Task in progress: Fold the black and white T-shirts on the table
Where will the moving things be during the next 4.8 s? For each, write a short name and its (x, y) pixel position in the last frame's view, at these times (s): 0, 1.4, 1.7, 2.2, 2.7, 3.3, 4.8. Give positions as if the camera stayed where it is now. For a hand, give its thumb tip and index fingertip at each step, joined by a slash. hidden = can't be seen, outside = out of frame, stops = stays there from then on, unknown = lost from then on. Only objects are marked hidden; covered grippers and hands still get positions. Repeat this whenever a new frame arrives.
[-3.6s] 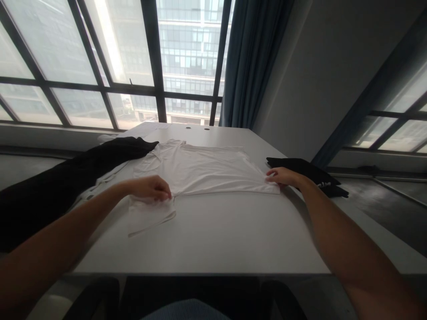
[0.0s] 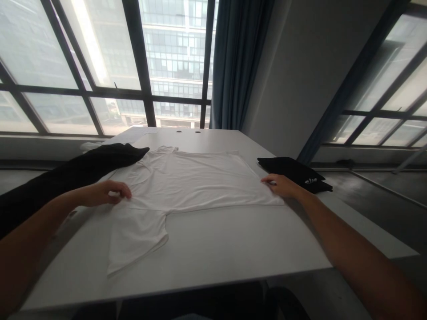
white T-shirt: (193, 185) (193, 173) (194, 173) (194, 182) (192, 182) (192, 184) (195, 194)
left hand: (127, 201)/(128, 201) (132, 182)/(128, 176) (129, 181)/(125, 180) (136, 202)/(144, 185) (142, 172)/(137, 171) (150, 191)/(148, 188) (165, 200)/(168, 192)
right hand: (269, 187)/(260, 184) (254, 176)/(254, 173) (260, 179)/(260, 177) (264, 183)/(260, 176) (256, 179)/(255, 178) (258, 175)/(257, 175) (247, 191)/(250, 186)

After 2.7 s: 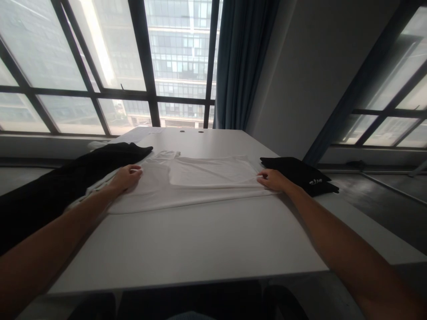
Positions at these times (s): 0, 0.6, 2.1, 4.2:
white T-shirt: (193, 181) (193, 183) (196, 192) (199, 191)
left hand: (145, 170)/(140, 169) (152, 189)/(151, 186) (166, 198)/(169, 190) (174, 162)/(167, 156)
right hand: (258, 179)/(257, 178) (260, 175)/(259, 175) (248, 190)/(252, 186) (236, 185)/(234, 176)

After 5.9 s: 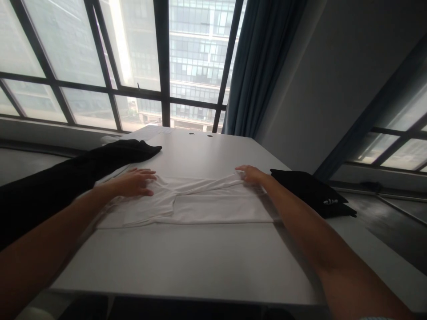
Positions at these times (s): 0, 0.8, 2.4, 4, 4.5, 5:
white T-shirt: (193, 199) (193, 199) (205, 195) (214, 187) (205, 184) (203, 191)
left hand: (154, 193)/(157, 180) (157, 190)/(159, 182) (179, 209)/(186, 193) (197, 157)/(194, 152) (195, 180)/(195, 174) (185, 218)/(192, 212)
right hand: (245, 180)/(234, 170) (269, 188)/(264, 189) (253, 192)/(252, 184) (255, 209)/(252, 211) (237, 210)/(230, 209) (235, 206)/(224, 207)

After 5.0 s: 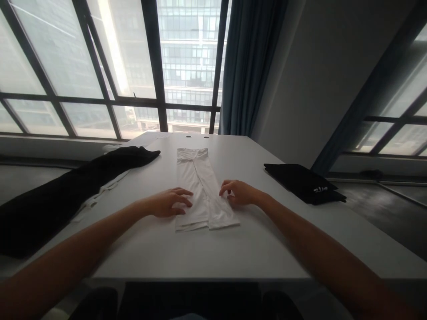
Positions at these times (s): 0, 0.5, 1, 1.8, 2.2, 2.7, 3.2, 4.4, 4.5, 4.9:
white T-shirt: (199, 188) (197, 187) (196, 186) (196, 183) (197, 185) (198, 190) (198, 187) (199, 197) stops
left hand: (184, 213)/(190, 208) (197, 230)/(195, 223) (194, 214)/(189, 219) (202, 209)/(199, 215) (196, 196)/(194, 201) (172, 170)/(171, 177) (207, 222)/(206, 227) (170, 250)/(177, 241) (171, 243)/(181, 234) (185, 230)/(185, 229)
right hand: (230, 200)/(221, 201) (219, 224)/(216, 214) (219, 202)/(219, 204) (215, 208)/(214, 207) (213, 200)/(216, 201) (213, 200)/(216, 202) (214, 204)/(215, 206) (237, 233)/(229, 239) (237, 231)/(226, 233) (227, 222)/(222, 226)

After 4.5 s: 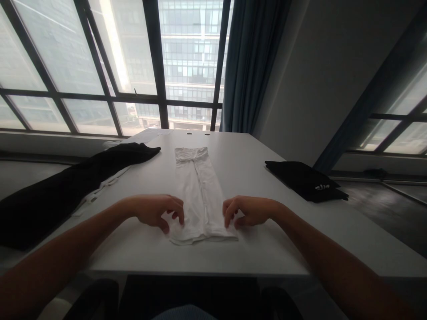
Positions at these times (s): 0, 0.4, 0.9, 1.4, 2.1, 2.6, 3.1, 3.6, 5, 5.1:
white T-shirt: (199, 193) (200, 193) (191, 187) (190, 186) (190, 186) (190, 189) (192, 192) stops
left hand: (170, 238)/(180, 229) (185, 224)/(184, 224) (174, 171)/(172, 175) (175, 205)/(174, 192) (164, 215)/(170, 196) (154, 225)/(170, 206) (173, 193)/(165, 192) (176, 175)/(167, 180) (188, 186)/(189, 181) (195, 196)/(196, 185)
right hand: (237, 227)/(226, 228) (226, 218)/(221, 221) (206, 175)/(208, 174) (209, 204)/(209, 196) (214, 218)/(213, 206) (222, 225)/(219, 212) (210, 189)/(213, 187) (213, 183)/(210, 181) (206, 188)/(204, 180) (199, 195)/(197, 182)

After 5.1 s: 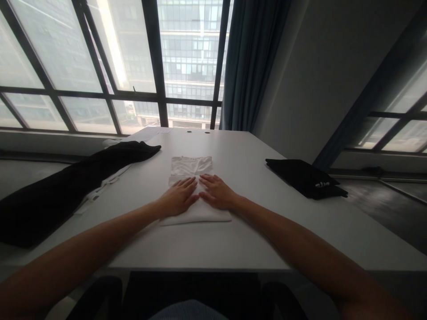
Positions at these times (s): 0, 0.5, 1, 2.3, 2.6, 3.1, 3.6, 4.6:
left hand: (197, 194)/(197, 184) (179, 190)/(177, 178) (197, 214)/(203, 195) (180, 181)/(179, 178) (181, 187)/(180, 182) (177, 198)/(176, 196) (198, 202)/(200, 190) (188, 195)/(191, 185)
right hand: (200, 193)/(198, 181) (206, 195)/(208, 182) (204, 198)/(201, 188) (219, 180)/(218, 178) (217, 188)/(215, 184) (219, 198)/(217, 197) (212, 187)/(210, 183) (211, 189)/(219, 187)

